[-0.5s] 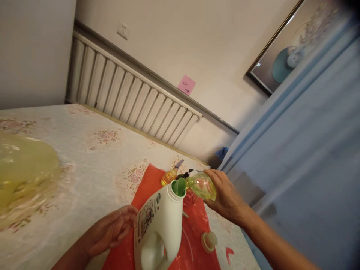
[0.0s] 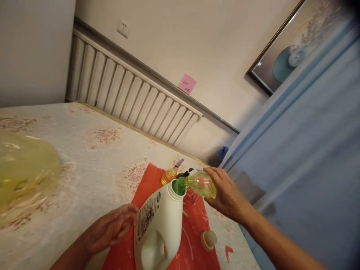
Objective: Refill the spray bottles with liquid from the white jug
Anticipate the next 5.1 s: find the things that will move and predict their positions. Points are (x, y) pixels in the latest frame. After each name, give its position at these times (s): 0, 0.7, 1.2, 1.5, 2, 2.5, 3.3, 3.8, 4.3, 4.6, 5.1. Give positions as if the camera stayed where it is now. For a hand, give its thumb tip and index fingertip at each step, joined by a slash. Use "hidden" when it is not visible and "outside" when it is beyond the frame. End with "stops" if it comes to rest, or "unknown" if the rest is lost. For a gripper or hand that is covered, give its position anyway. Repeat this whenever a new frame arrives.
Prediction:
right hand: (208, 193)/(202, 171) (211, 193)/(202, 170) (211, 192)/(202, 170) (212, 192)/(202, 170) (212, 191)/(201, 170) (213, 190)/(201, 169) (214, 188)/(200, 168) (216, 187)/(200, 168) (216, 186)/(201, 167) stops

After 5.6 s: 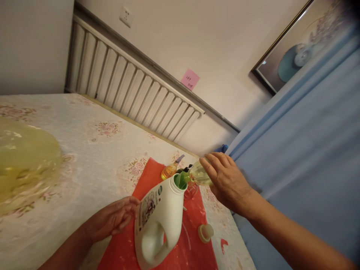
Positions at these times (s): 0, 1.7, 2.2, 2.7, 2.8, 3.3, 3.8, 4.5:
yellow translucent spray bottle: (201, 173) outside outside outside outside outside outside outside
grey spray head with pale yellow trigger and tube: hidden (204, 215) (182, 206) (183, 202) (190, 197) (262, 202) (236, 222) (223, 235)
left hand: (129, 202)/(138, 202) outside/(196, 263) unknown
right hand: (215, 177)/(200, 161) outside/(195, 254) (190, 217)/(189, 212) (182, 205)/(184, 207) (192, 202)/(192, 203) (272, 221)/(263, 211) (249, 245)/(239, 229) (230, 259)/(219, 243)

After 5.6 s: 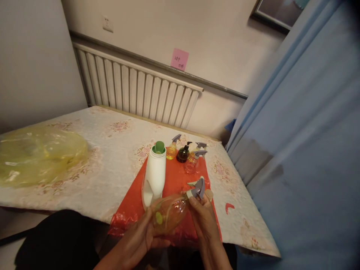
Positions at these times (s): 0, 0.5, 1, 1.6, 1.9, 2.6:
left hand: (158, 208)/(167, 202) (169, 230)/(172, 201) (157, 207)/(169, 200) (164, 218)/(162, 199) (161, 210)/(169, 200) (163, 212)/(172, 204)

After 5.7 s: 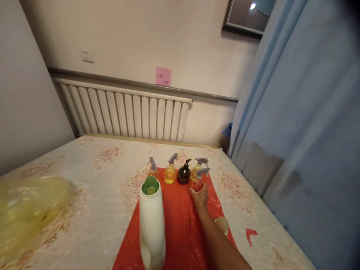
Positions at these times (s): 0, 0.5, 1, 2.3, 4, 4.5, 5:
pink translucent spray bottle: (197, 186) (198, 188) (196, 214) outside outside outside outside
grey spray head with pale green collar and tube: (202, 173) (205, 173) (214, 185) (223, 266) (219, 179) (193, 197) (173, 210)
right hand: (192, 187)/(199, 183) (195, 187)/(202, 183) (196, 219)/(201, 199) outside/(208, 267) (219, 186)/(214, 185) unknown

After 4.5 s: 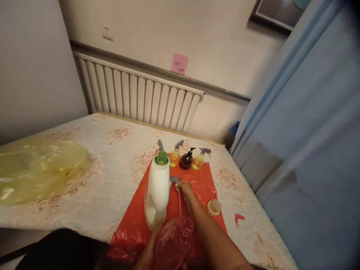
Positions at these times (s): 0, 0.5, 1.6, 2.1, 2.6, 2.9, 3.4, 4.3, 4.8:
pink translucent spray bottle: (174, 241) (178, 231) (191, 219) (193, 175) (187, 161) (185, 159) (183, 158) (180, 154) (179, 154)
grey spray head with pale green collar and tube: (195, 173) (175, 183) (175, 183) hidden hidden hidden hidden hidden hidden
left hand: (166, 223)/(182, 224) (170, 210)/(187, 215) (173, 238)/(181, 230) (126, 179)/(130, 178) (131, 182)/(137, 180) stops

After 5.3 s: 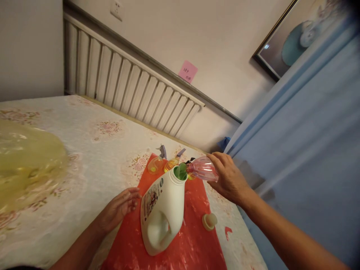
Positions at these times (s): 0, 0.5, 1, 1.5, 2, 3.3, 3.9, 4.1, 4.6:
right hand: (212, 175)/(205, 156) (212, 175)/(205, 156) (212, 174)/(206, 156) (214, 173)/(207, 155) (214, 172)/(206, 154) (217, 171)/(205, 154) (219, 169)/(205, 153) (219, 168)/(204, 153) (214, 165)/(200, 152)

